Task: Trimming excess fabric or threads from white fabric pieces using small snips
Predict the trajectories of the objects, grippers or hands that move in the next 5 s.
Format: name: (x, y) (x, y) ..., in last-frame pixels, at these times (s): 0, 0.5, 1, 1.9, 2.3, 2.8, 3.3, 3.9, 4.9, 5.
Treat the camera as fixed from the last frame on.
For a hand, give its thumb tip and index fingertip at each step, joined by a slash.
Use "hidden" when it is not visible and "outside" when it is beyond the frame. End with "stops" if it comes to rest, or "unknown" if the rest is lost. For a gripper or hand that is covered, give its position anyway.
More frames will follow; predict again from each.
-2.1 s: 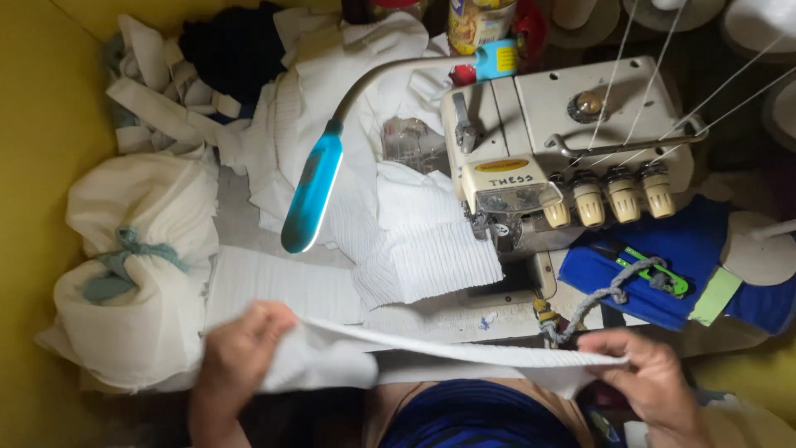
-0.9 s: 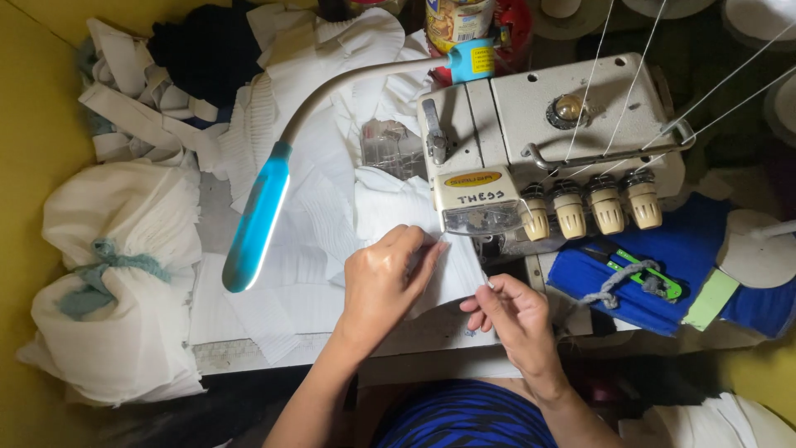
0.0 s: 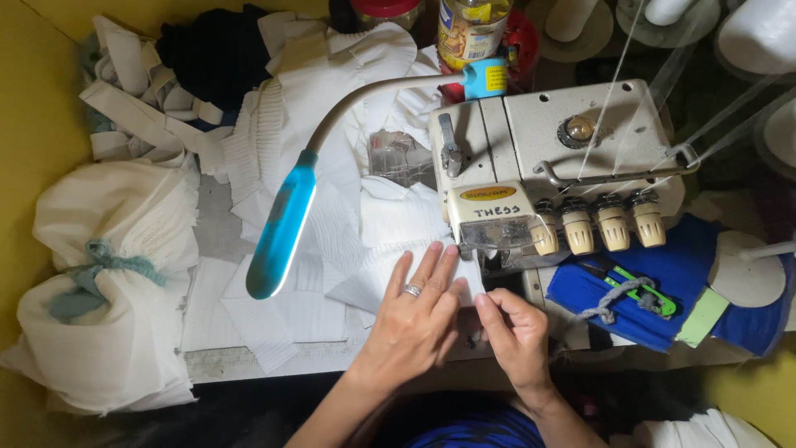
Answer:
white ribbed fabric strip: (367, 284) (346, 239) (339, 170) hidden hidden hidden hidden hidden hidden hidden
white ribbed fabric strip: (379, 280) (368, 230) hidden hidden hidden hidden hidden hidden hidden hidden
white ribbed fabric strip: (211, 311) (211, 311) (211, 311) (211, 311) (263, 309) (412, 277) (422, 310) (410, 288) (404, 276) (404, 276)
left hand: (456, 316)/(462, 283) (405, 253)/(426, 232) (271, 122)/(263, 138) (327, 328)/(313, 335) (194, 306)/(201, 305) (441, 323)/(432, 320) (381, 320)/(393, 306) (382, 295)/(382, 268) (445, 398)/(436, 397) (432, 387)/(424, 388)
right hand: (481, 299)/(477, 320) (476, 285)/(478, 327) (469, 345)/(488, 381) (384, 393)/(411, 414) (321, 381)/(315, 341) (473, 328)/(439, 314) (478, 339)/(484, 360) (466, 310)/(471, 279) (464, 383)/(467, 383) (453, 376)/(478, 391)

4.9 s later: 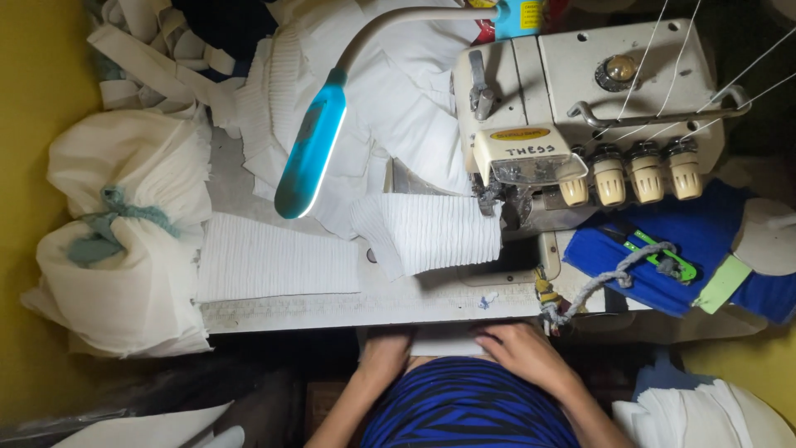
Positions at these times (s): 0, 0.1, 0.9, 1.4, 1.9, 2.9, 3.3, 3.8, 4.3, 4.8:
white ribbed fabric strip: (423, 233) (423, 233) (423, 233) (423, 233) (455, 241) (420, 226) (390, 213) (398, 190) hidden hidden
white ribbed fabric strip: (442, 342) (438, 342) (447, 358) (463, 260) (458, 231) (426, 216) (387, 206) (390, 189) hidden hidden
white ribbed fabric strip: (280, 261) (280, 261) (280, 261) (280, 261) (280, 261) (280, 261) (280, 261) (280, 261) (280, 261) (252, 265)
left hand: (461, 353)/(451, 353) (446, 344)/(437, 346) (317, 329)/(322, 330) (477, 253)/(466, 240) (468, 200)/(451, 204) (469, 265)/(488, 224) (451, 243)/(470, 216) (327, 189)/(355, 148) (360, 299)/(335, 288) (297, 282)/(303, 281)
right hand: (477, 343)/(480, 343) (465, 337)/(489, 353) (583, 374)/(583, 364) (493, 262)/(481, 249) (509, 255)/(490, 274) (498, 257)/(497, 276) (494, 224)/(512, 262) (506, 272)/(512, 306) (469, 299)/(482, 334) (348, 341)/(333, 295)

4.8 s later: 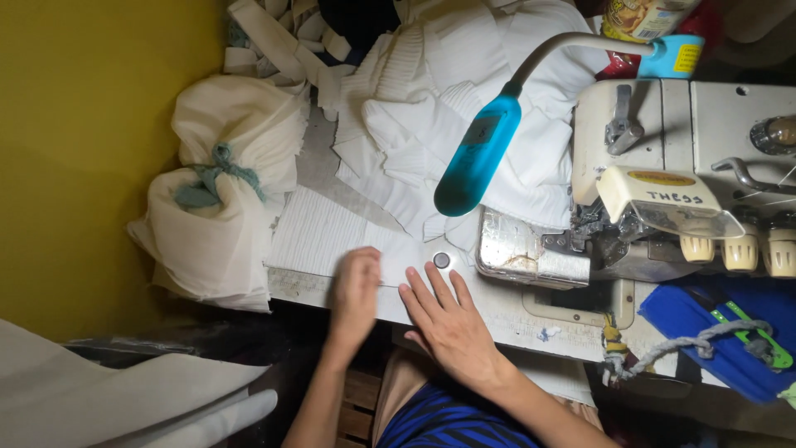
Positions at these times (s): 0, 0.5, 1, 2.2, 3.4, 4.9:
white ribbed fabric strip: (333, 239) (391, 212) (492, 242) (485, 250) (485, 250) (518, 278)
white ribbed fabric strip: hidden hidden hidden (472, 361) (573, 270) (560, 267)
left hand: (364, 265)/(368, 265) (465, 249)/(466, 234) (565, 296)/(583, 265) (430, 354)/(416, 366) (579, 252)/(579, 234) (576, 236)/(551, 233)
right hand: (403, 333)/(400, 286) (483, 346)/(469, 323) (497, 378)/(492, 375) (509, 371)/(527, 390) (604, 299)/(568, 277) (599, 298)/(574, 321)

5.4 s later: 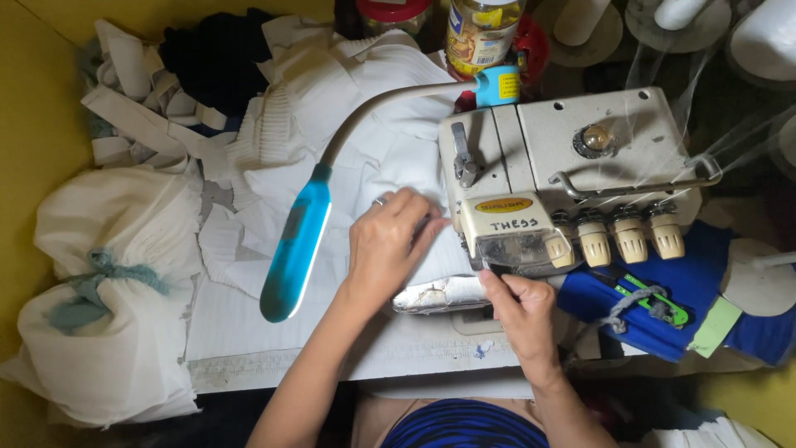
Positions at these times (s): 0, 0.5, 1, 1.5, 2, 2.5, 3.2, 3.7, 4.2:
white ribbed fabric strip: (429, 255) (403, 248) hidden hidden hidden hidden hidden hidden hidden
white ribbed fabric strip: (429, 255) (396, 254) hidden hidden hidden hidden hidden hidden hidden
white ribbed fabric strip: (249, 326) (249, 326) (249, 326) (243, 326) (305, 342) (382, 275) (413, 275) stops
white ribbed fabric strip: hidden hidden hidden hidden hidden hidden (428, 386) (428, 386) (467, 389)
left hand: (447, 219)/(430, 217) (380, 288)/(364, 226) (325, 311)/(304, 307) (330, 344)/(319, 347) (202, 332)/(205, 321) (292, 271)/(291, 253) (417, 395)/(410, 396) (400, 384)/(382, 405) (387, 384)/(381, 392)
right hand: (484, 276)/(501, 320) (481, 328)/(496, 371) (464, 352)/(475, 391) (335, 347)/(317, 333) (422, 340)/(415, 315) (487, 290)/(518, 267) (438, 400)/(451, 388) (441, 390)/(477, 408) (548, 386)/(563, 372)

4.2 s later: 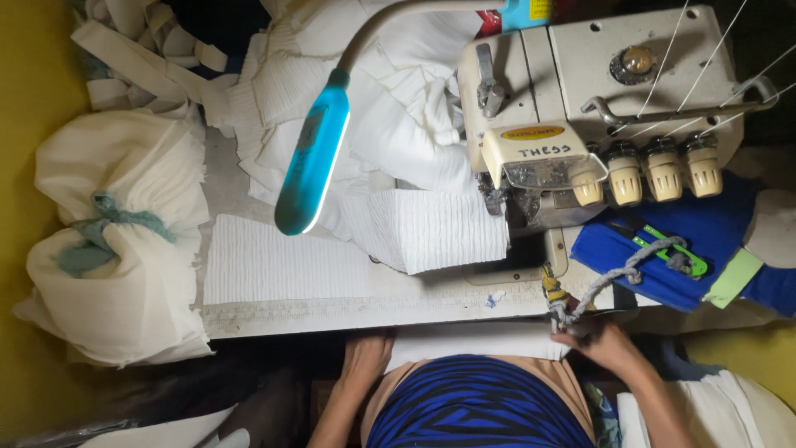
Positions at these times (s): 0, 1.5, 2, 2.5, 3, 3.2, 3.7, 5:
white ribbed fabric strip: (429, 230) hidden (465, 236) (470, 235) (398, 226) (396, 228) (391, 223) (388, 216)
white ribbed fabric strip: (473, 341) (465, 248) (471, 229) (474, 231) (400, 226) (397, 227) (392, 223) (388, 216)
white ribbed fabric strip: (284, 265) (284, 265) (284, 265) (284, 265) (284, 265) (284, 265) (284, 265) (345, 320)
left hand: (393, 336)/(387, 343) (429, 230)/(435, 186) (476, 211)/(451, 220) (492, 210)/(456, 215) (483, 249)/(493, 228) (486, 268)/(502, 238) (476, 288)/(489, 246) (238, 313)/(268, 294)
right hand: (553, 338)/(569, 325) (488, 251)/(479, 243) (527, 254)/(496, 287) (511, 256)/(489, 277) (490, 281)/(499, 302) (496, 287)/(497, 298) (500, 256)/(504, 280) (482, 324)/(444, 305)

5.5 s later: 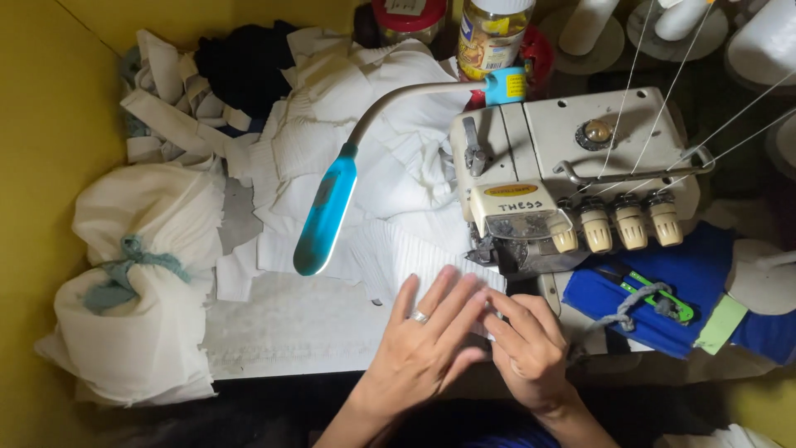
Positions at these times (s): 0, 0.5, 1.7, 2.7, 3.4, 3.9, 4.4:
white ribbed fabric strip: (429, 259) (454, 256) (454, 256) (491, 284) (480, 270) (438, 232) (434, 228)
white ribbed fabric strip: hidden hidden (406, 275) (468, 283) (469, 282) (430, 245) (418, 233)
left hand: (482, 354)/(477, 291) (467, 372)/(474, 358) (308, 243)/(310, 211) (463, 270)/(446, 270) (464, 257)/(459, 252) (456, 257)/(454, 240) (439, 226)/(435, 187)
right hand: (503, 310)/(482, 314) (491, 407)/(481, 401) (493, 323)/(493, 307) (490, 312)/(486, 334) (496, 302)/(494, 330) (498, 279)/(513, 323) (646, 294)/(655, 282)

